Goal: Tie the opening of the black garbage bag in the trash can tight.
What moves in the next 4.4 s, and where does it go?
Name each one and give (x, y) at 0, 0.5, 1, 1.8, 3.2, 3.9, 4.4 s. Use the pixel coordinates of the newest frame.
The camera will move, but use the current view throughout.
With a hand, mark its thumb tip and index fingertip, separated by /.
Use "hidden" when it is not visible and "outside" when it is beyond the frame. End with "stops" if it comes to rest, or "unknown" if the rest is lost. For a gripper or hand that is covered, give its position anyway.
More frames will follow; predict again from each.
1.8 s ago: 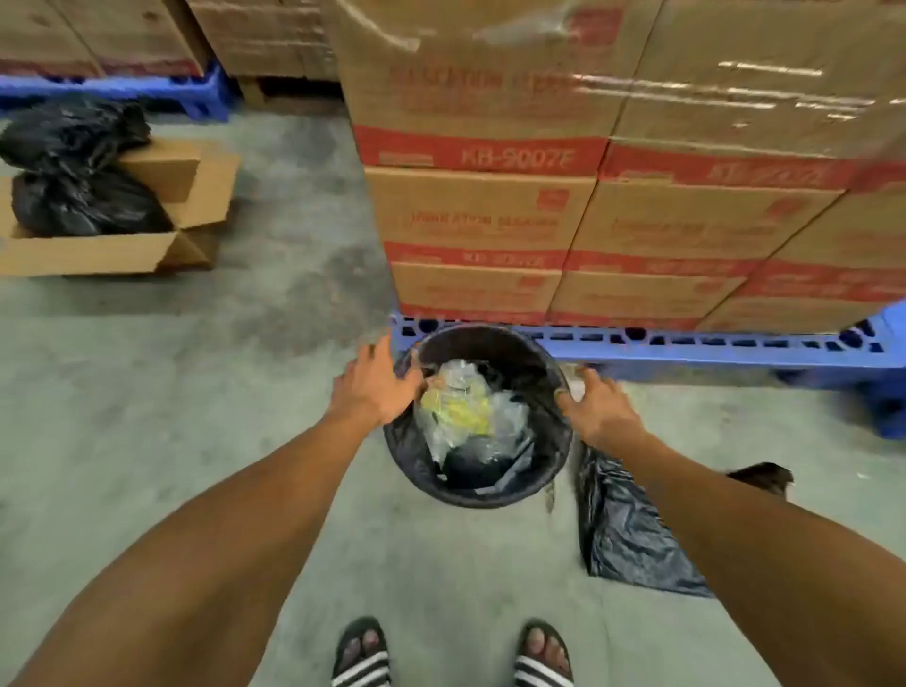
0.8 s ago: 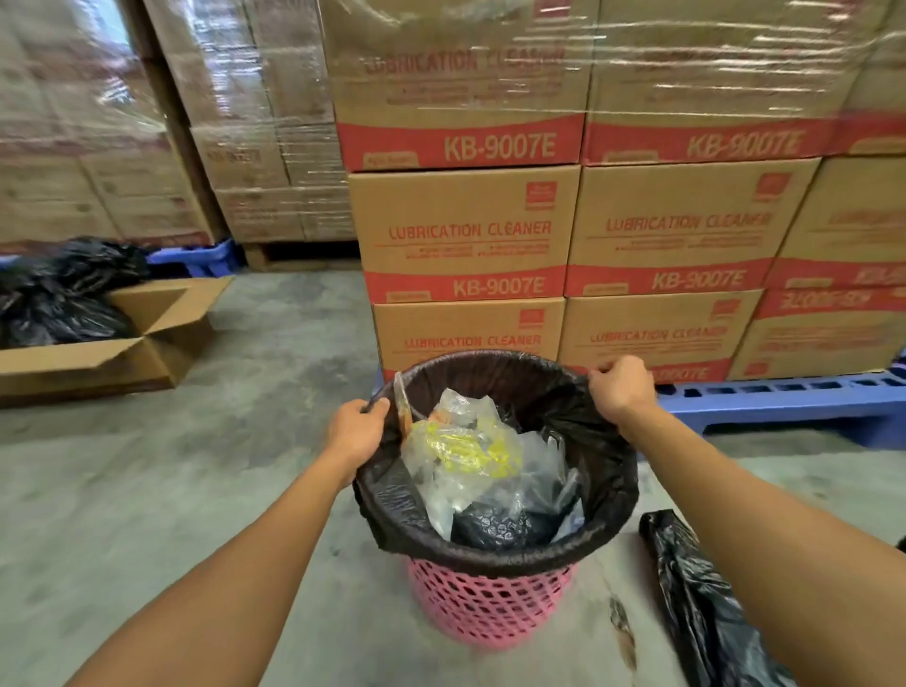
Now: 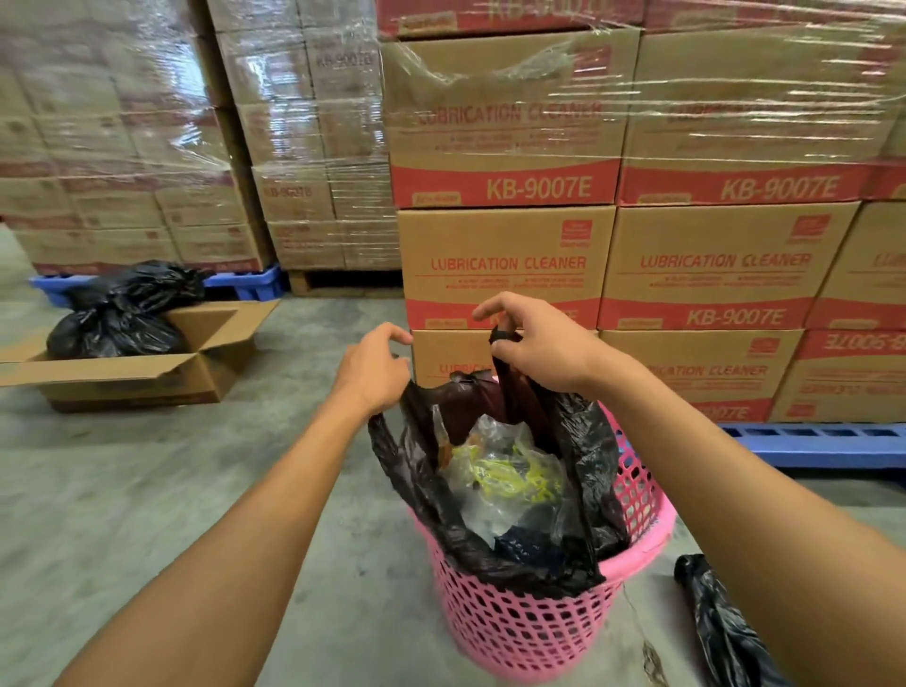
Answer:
filled black garbage bag: (503, 484) (515, 465) (529, 467) (525, 473) (526, 480) (528, 496) (537, 503)
left hand: (402, 355)/(410, 340) (400, 333)/(394, 356) (577, 379)/(530, 325) (507, 327)/(511, 352) (504, 391)/(494, 390) (486, 412)/(488, 422) (517, 430)/(516, 443)
right hand: (497, 342)/(472, 316) (536, 285)/(526, 291) (516, 313)/(490, 298) (522, 317)/(524, 329) (530, 337)/(535, 344) (549, 390)/(544, 391) (541, 377)/(539, 400)

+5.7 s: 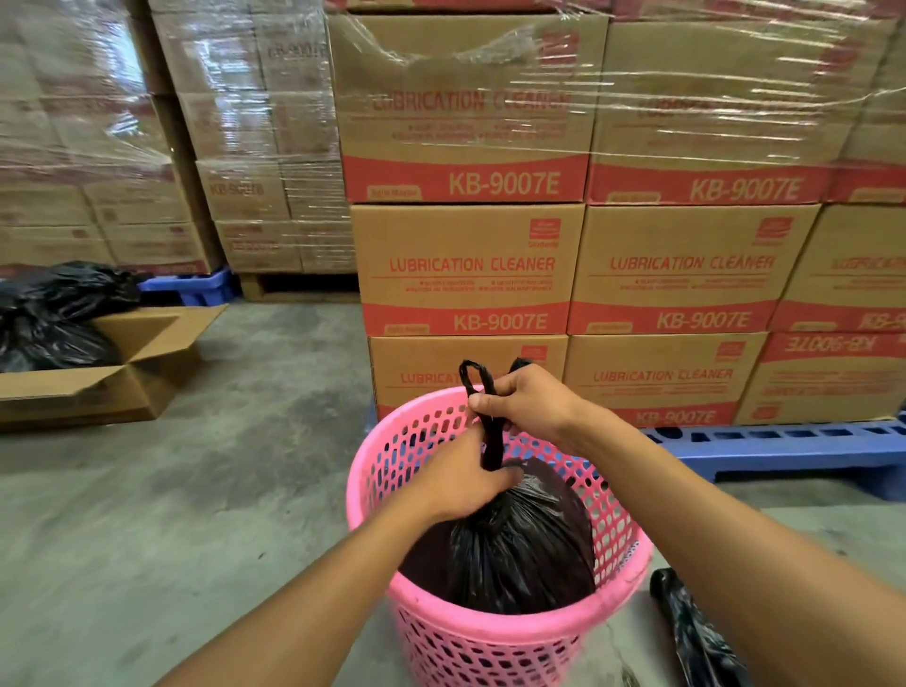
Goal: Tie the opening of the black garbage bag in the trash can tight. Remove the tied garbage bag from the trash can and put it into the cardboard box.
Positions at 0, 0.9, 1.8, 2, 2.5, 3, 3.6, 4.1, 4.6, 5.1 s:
filled black garbage bag: (510, 541) (498, 539) (499, 542) (507, 544) (512, 547) (502, 546) (496, 551) (483, 549) (488, 521) (482, 352)
left hand: (519, 468)/(510, 430) (486, 442)/(489, 449) (483, 468)/(493, 445) (461, 476)/(488, 450) (482, 474)/(476, 460) (454, 544)/(445, 530) (471, 524)/(480, 454) (407, 490)/(403, 418) (368, 482)/(390, 428) (374, 481)/(394, 434)
right hand: (470, 400)/(474, 422) (513, 427)/(509, 424) (531, 475)/(522, 467) (509, 453)/(501, 451) (502, 468)/(486, 478) (515, 480)/(522, 484) (494, 531)/(481, 461) (508, 527)/(480, 502) (526, 440)/(495, 424) (559, 258)/(538, 232)

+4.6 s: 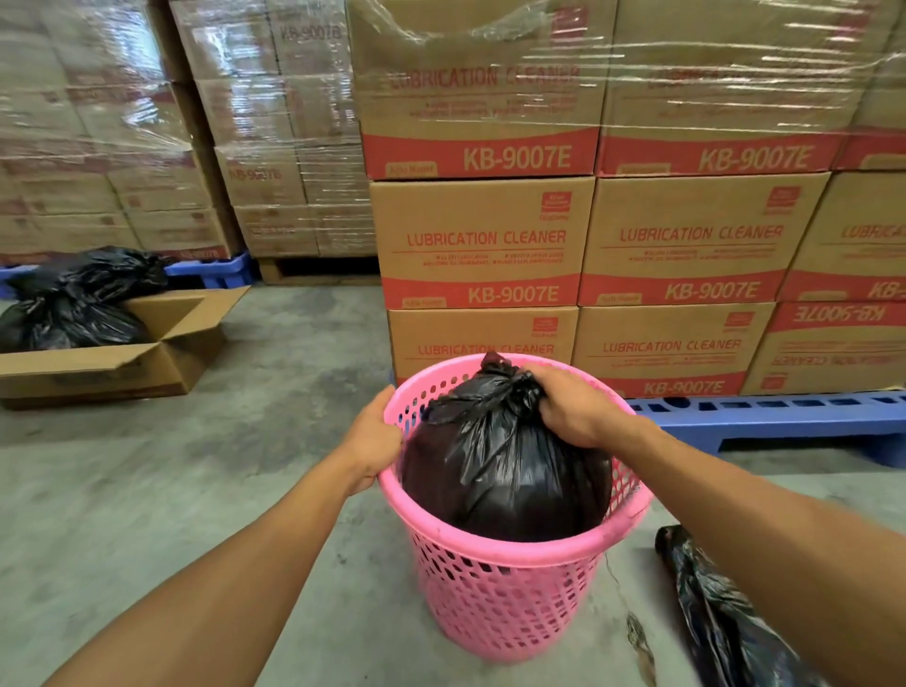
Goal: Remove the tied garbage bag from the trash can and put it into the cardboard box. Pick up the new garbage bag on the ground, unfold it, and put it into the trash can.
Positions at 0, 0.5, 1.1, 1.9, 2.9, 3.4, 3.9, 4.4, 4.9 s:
filled black garbage bag: (503, 460) (506, 306) (364, 260) outside (120, 225) (163, 324) (133, 303) (142, 306) (142, 306)
left hand: (391, 437)/(411, 390) (397, 435)/(414, 393) (174, 222)/(148, 224) outside outside (14, 201)/(6, 213) outside outside outside
right hand: (537, 396)/(508, 384) (567, 222)/(548, 199) (369, 101)/(357, 88) outside (46, 84)/(66, 92) (94, 227)/(126, 239) (73, 191)/(106, 204) (39, 27)/(90, 47) outside

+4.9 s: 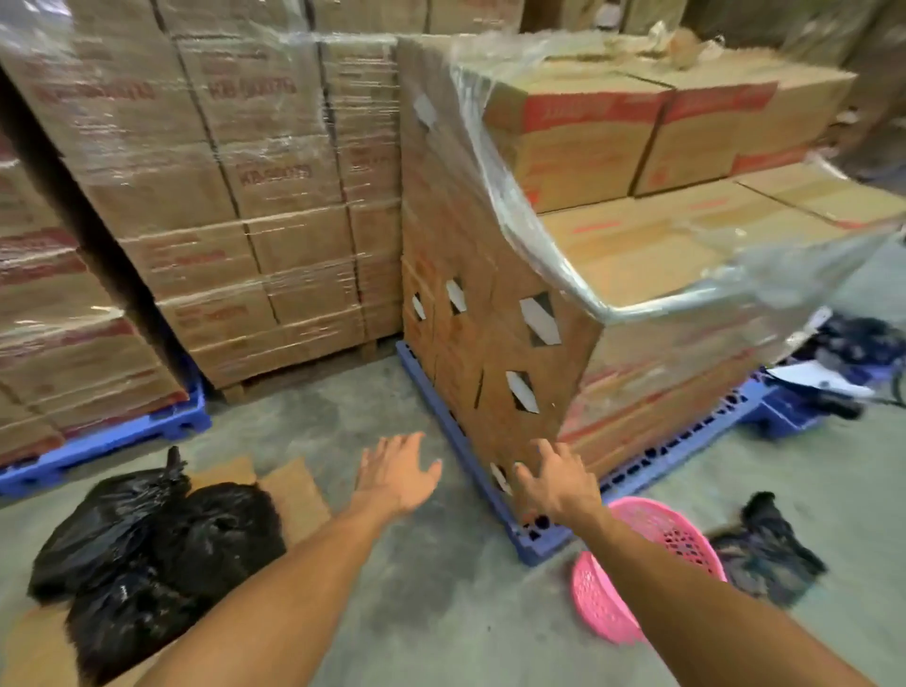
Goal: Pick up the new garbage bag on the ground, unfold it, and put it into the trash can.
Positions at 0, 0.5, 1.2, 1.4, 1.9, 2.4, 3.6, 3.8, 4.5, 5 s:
empty black garbage bag: (767, 555) (767, 555) (767, 555) (767, 555) (767, 555) (750, 582) (761, 554) (766, 541) (795, 545) (792, 556)
left hand: (440, 461)/(422, 436) (851, 579)/(795, 531) outside/(872, 484) (887, 491)/(835, 479) (763, 540)/(740, 530) (707, 557)/(692, 546) (734, 512)/(737, 507) (753, 506)/(749, 497) (774, 529)/(725, 499) (771, 590)/(764, 538)
right hand: (515, 464)/(532, 451) outside outside outside (811, 532)/(795, 522) (755, 525)/(745, 520) (792, 529)/(788, 521) (788, 521)/(782, 506) (818, 500)/(791, 514) (802, 496)/(801, 489)

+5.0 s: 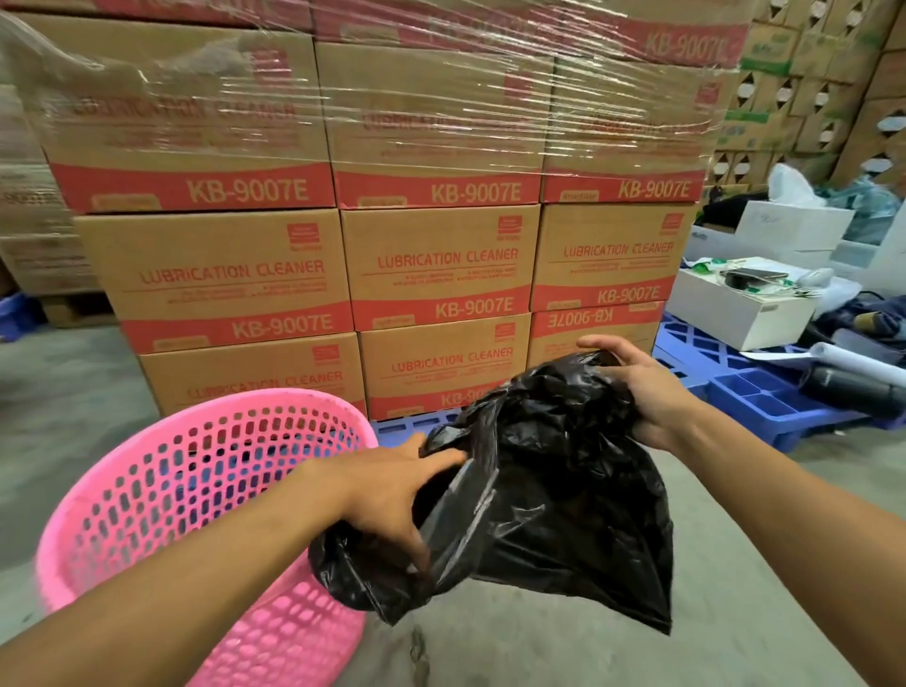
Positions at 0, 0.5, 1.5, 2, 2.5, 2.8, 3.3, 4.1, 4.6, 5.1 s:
empty black garbage bag: (524, 496) (464, 476) (163, 288) (139, 446) (186, 503) (224, 487) (229, 485) (248, 481) (243, 493) (197, 492)
left hand: (435, 567)/(477, 453) (424, 471)/(381, 356) (114, 200)/(70, 120) (83, 364)/(79, 311) (103, 464)/(146, 440) (105, 492)/(124, 493) (86, 454)/(115, 458) (168, 409)/(168, 403) (139, 445)/(145, 437) (139, 495)/(161, 455)
right hand: (589, 377)/(571, 349) (570, 486)/(558, 505) (232, 243)/(235, 223) (213, 409)/(205, 405) (286, 472)/(299, 465) (331, 407)/(328, 380) (358, 384)/(331, 379) (356, 378)/(343, 376) (376, 421)/(364, 434) (261, 469)/(276, 452)

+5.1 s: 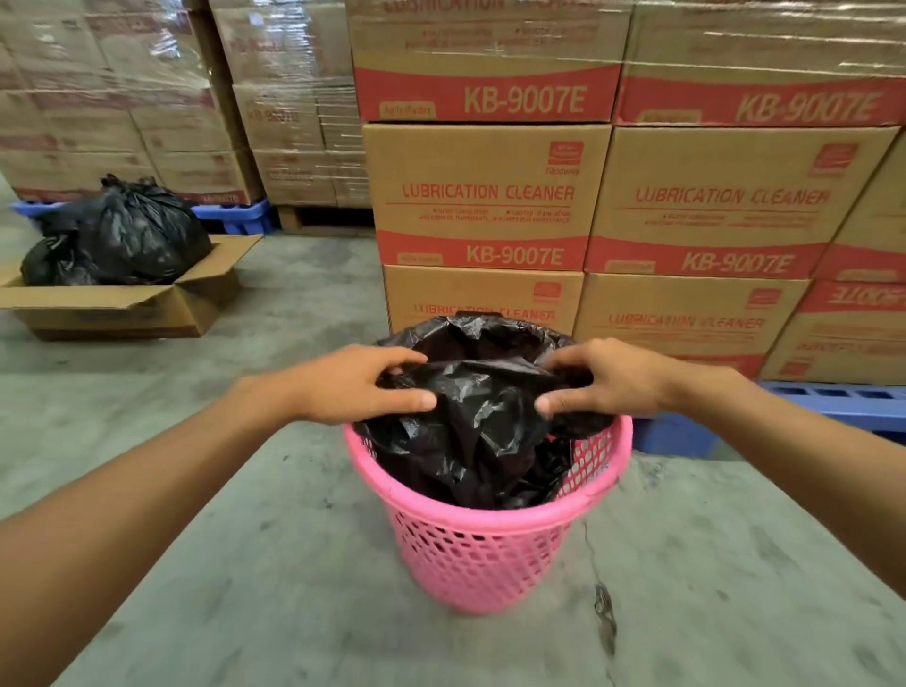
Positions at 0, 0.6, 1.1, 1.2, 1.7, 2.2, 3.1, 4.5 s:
empty black garbage bag: (478, 407) (483, 391) (480, 408) (482, 410) (481, 413) (483, 401) (482, 410) (535, 416)
left hand: (437, 397)/(435, 363) (412, 477)/(393, 451) (408, 488)/(402, 485) (399, 484)/(403, 481) (390, 496)/(404, 480) (359, 367)/(350, 370) (452, 434)/(442, 409) (422, 385)/(418, 342)
right hand: (534, 400)/(535, 384) (574, 467)/(589, 442) (577, 480)/(593, 469) (582, 477)/(595, 464) (594, 483)/(599, 468) (596, 358)/(619, 352) (528, 442)/(517, 401) (654, 403)/(656, 353)

